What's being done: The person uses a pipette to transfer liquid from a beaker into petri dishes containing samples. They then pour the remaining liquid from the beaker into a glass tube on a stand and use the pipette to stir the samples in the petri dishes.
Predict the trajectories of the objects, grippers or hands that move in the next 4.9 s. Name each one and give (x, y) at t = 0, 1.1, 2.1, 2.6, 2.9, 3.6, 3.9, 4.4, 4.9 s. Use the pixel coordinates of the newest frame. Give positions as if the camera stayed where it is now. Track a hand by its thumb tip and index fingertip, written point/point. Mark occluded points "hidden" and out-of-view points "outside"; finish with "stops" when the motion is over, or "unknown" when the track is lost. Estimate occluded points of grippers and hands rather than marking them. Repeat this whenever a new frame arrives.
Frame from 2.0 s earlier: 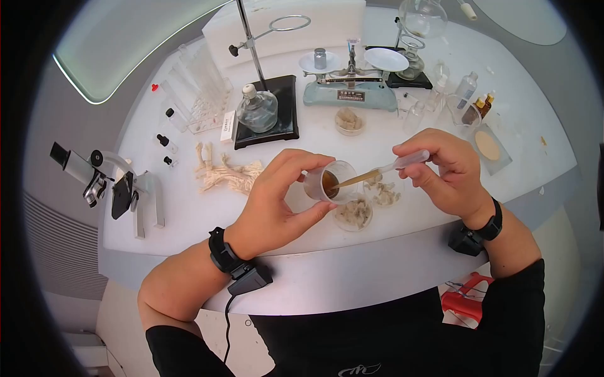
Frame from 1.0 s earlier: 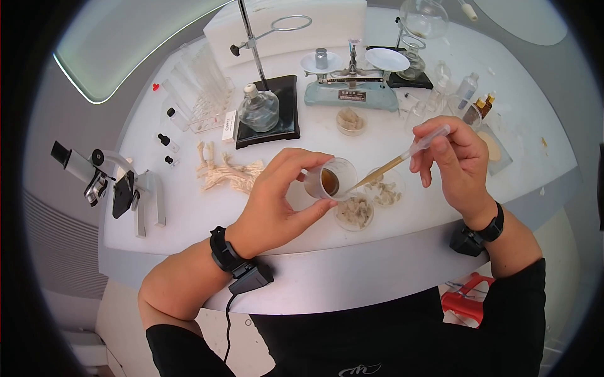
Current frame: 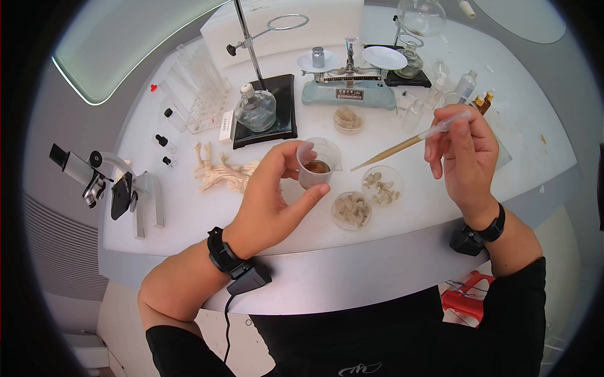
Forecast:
small clear plastic beaker: (319, 162) (323, 167) (324, 168) (324, 168) (325, 172) (329, 179) stops
clear plastic pipette: (412, 141) (387, 169) (398, 176) (390, 166) (404, 143) (382, 179) (381, 175) (380, 173) (385, 170)
left hand: (320, 191)/(309, 145) (325, 195)/(316, 155) (324, 195)/(317, 155) (325, 196)/(315, 155) (323, 196)/(316, 155) (323, 204)/(324, 161) stops
right hand: (462, 120)/(435, 114) (413, 148)/(395, 150) (416, 157)/(404, 157) (423, 147)/(409, 146) (449, 130)/(430, 124) (406, 175)/(397, 166) (402, 175)/(395, 165) (398, 176)/(392, 160) (406, 170)/(399, 151)

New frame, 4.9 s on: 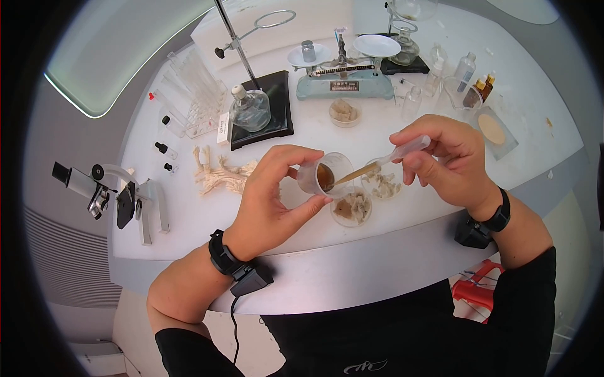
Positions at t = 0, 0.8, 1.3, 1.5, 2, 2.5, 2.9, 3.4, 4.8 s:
clear plastic pipette: (380, 163) (396, 155) (388, 158) (388, 159) (391, 163) (394, 163) (395, 154) (377, 164) (369, 167)
right hand: (403, 162)/(393, 142) (429, 125)/(408, 126) (411, 139)/(399, 136) (409, 143)/(397, 140) (410, 150)/(401, 146) (413, 148)/(405, 148) (428, 130)/(417, 129) (408, 151)/(397, 144) (393, 171)/(381, 154)

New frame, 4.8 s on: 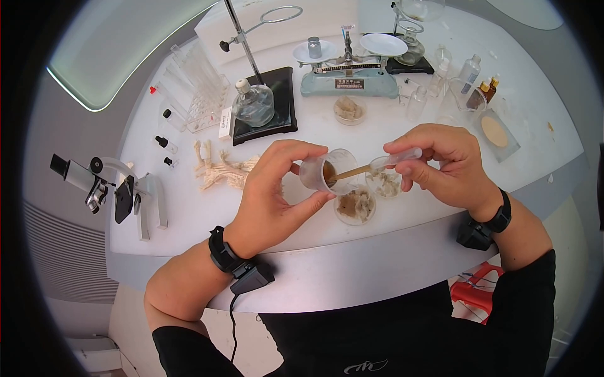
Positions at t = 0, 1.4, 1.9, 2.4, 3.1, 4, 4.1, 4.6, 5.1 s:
clear plastic pipette: (376, 165) (399, 162) (399, 162) (400, 163) (395, 145) (375, 169) (375, 168) (381, 165) (407, 154)
right hand: (399, 170)/(388, 153) (422, 149)/(411, 141) (417, 152)/(411, 147) (419, 154)/(413, 150) (433, 134)/(420, 122) (398, 176)/(390, 163) (396, 177)/(388, 161) (402, 169)/(395, 149) (441, 129)/(423, 125)

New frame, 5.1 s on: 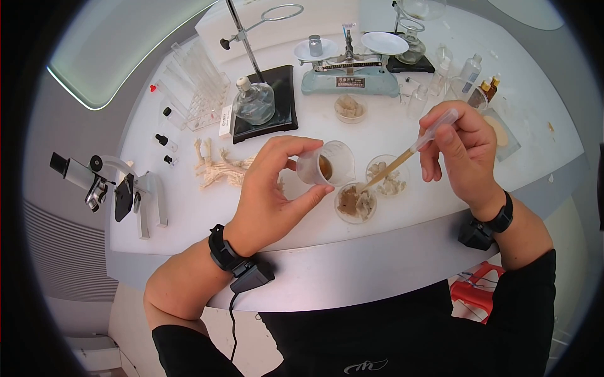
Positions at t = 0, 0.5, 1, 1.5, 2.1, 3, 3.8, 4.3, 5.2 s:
clear plastic pipette: (409, 153) (410, 160) (409, 162) (408, 166) (416, 143) (379, 168) (377, 164) (413, 141) (408, 155)
right hand: (442, 127)/(424, 123) (427, 138)/(419, 136) (426, 141)/(417, 141) (422, 149)/(421, 151) (441, 131)/(426, 125) (401, 169)/(395, 162) (398, 170)/(391, 150) (446, 127)/(434, 118) (428, 139)/(420, 133)

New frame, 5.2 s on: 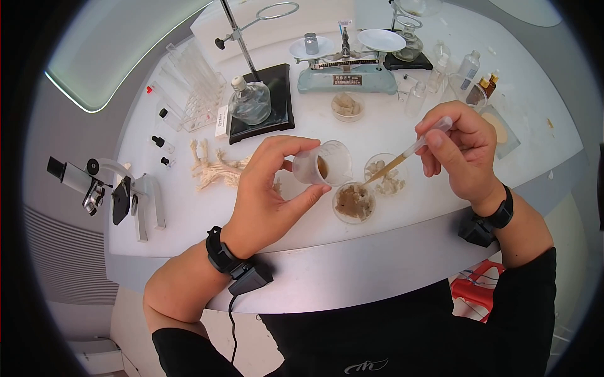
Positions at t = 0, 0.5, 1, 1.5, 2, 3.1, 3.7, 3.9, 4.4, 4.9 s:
clear plastic pipette: (407, 153) (406, 154) (408, 158) (407, 139) (379, 168) (382, 159) (405, 154) (405, 159) (416, 155) (414, 157)
right hand: (428, 136)/(420, 131) (426, 139)/(420, 135) (423, 145)/(421, 147) (445, 122)/(431, 116) (406, 162)/(400, 157) (403, 163)/(397, 144) (435, 130)/(425, 123) (428, 138)/(419, 132) (438, 128)/(431, 129) (429, 135)/(428, 137)

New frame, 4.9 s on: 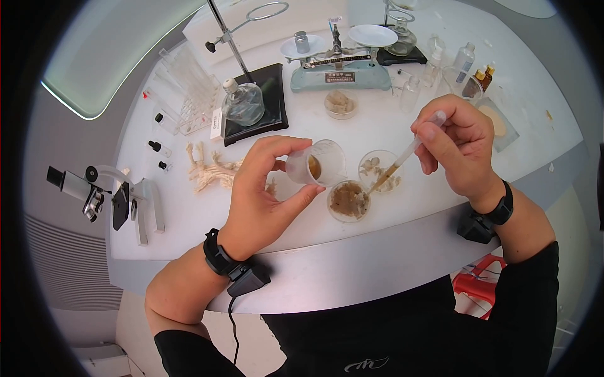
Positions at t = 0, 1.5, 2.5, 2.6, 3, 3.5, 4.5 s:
small clear plastic beaker: hidden (318, 175) (319, 172) (320, 171) (318, 171) (313, 164) (313, 163)
clear plastic pipette: (407, 154) (373, 164) (372, 167) (373, 166) (377, 160) (392, 166) (398, 178)
right hand: (422, 130)/(421, 132) (398, 164)/(395, 155) (393, 173)/(389, 156) (394, 173)/(389, 154) (397, 167)/(392, 146) (417, 146)/(408, 134) (406, 168)/(411, 166)

